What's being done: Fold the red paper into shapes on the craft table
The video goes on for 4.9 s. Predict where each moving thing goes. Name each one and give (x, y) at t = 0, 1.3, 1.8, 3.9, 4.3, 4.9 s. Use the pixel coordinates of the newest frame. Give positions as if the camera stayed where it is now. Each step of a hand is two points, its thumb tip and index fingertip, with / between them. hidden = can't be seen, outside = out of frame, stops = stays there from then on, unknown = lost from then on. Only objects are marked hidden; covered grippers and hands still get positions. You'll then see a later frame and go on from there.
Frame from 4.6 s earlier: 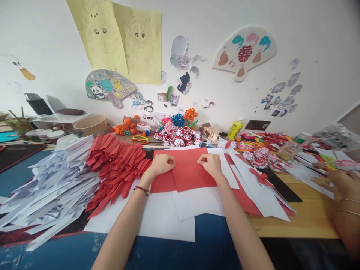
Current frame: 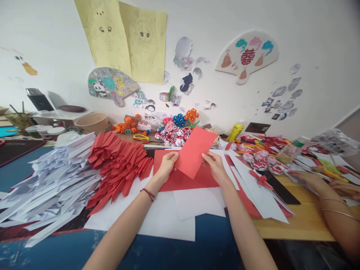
creased red paper sheet: (195, 152) (199, 150) (199, 150) (188, 171) (191, 172) (193, 172)
left hand: (181, 154)/(181, 158) (189, 161)/(186, 147) (186, 161)/(185, 147) unknown
right hand: (204, 154)/(203, 159) (209, 151)/(210, 157) (208, 151)/(210, 159) (204, 162)/(207, 165) stops

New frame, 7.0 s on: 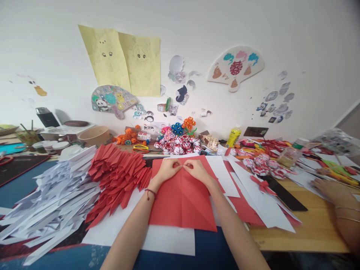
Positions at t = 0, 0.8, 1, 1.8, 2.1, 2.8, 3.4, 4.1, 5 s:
creased red paper sheet: (182, 195) (182, 195) (182, 193) (186, 191) (186, 190) (186, 190) (185, 188) (185, 190) (181, 160)
left hand: (181, 166)/(181, 167) (181, 165)/(182, 167) (182, 163)/(183, 166) (174, 164)/(170, 165) (172, 164)/(168, 165) (169, 166)/(165, 165) (168, 167)/(164, 167) (168, 166)/(164, 165) (153, 148)/(153, 149)
right hand: (185, 166)/(184, 168) (184, 165)/(183, 167) (185, 164)/(184, 166) (187, 164)/(187, 166) (187, 165)/(187, 168) (187, 166)/(187, 168) (187, 166)/(188, 168) (189, 165)/(187, 166) (204, 163)/(198, 163)

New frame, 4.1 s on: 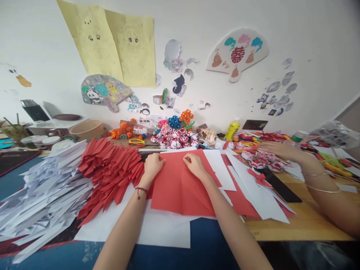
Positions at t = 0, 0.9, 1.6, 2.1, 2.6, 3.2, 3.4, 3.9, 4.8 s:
creased red paper sheet: (182, 184) (177, 155) (189, 139) (187, 170) (178, 190) (178, 195) (178, 196) (180, 195) (184, 183)
left hand: (164, 160)/(160, 160) (147, 143)/(147, 143) (151, 145)/(152, 144) (192, 170)/(191, 172) (177, 160)/(178, 160) (178, 161)/(179, 163) (180, 162)/(180, 164) (181, 160)/(181, 162) (171, 160)/(168, 161)
right hand: (185, 159)/(184, 160) (200, 157)/(195, 158) (205, 149)/(202, 150) (196, 152)/(201, 155) unknown

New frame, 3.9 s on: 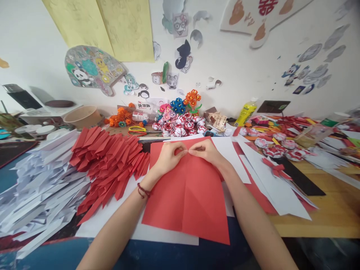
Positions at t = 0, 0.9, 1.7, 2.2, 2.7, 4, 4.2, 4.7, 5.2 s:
creased red paper sheet: (186, 191) (190, 176) (188, 172) (189, 169) (186, 176) (187, 177) (197, 177) stops
left hand: (187, 151)/(187, 154) (175, 150)/(172, 151) (166, 151)/(164, 147) (166, 150)/(155, 148) (165, 158)/(159, 148) (168, 187)/(163, 174) (167, 192)/(163, 177) (167, 197)/(159, 181) (169, 198)/(160, 181)
right hand: (190, 153)/(188, 154) (203, 141)/(202, 144) (187, 147)/(188, 150) (189, 149)/(189, 153) (188, 151)/(189, 153) (188, 154)/(189, 154) stops

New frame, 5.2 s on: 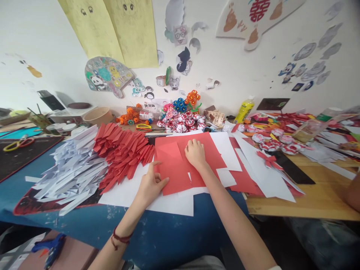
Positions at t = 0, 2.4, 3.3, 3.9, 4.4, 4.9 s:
creased red paper sheet: (196, 167) (199, 161) stops
left hand: (170, 177)/(163, 165) (186, 193)/(193, 182) (186, 192)/(191, 182) (186, 191)/(192, 180) (186, 193)/(192, 182) (185, 193)/(192, 183)
right hand: (188, 146)/(189, 146) (224, 225)/(215, 204) (216, 168)/(218, 172) (213, 170)/(215, 164) (212, 170)/(213, 165) (211, 168)/(211, 164)

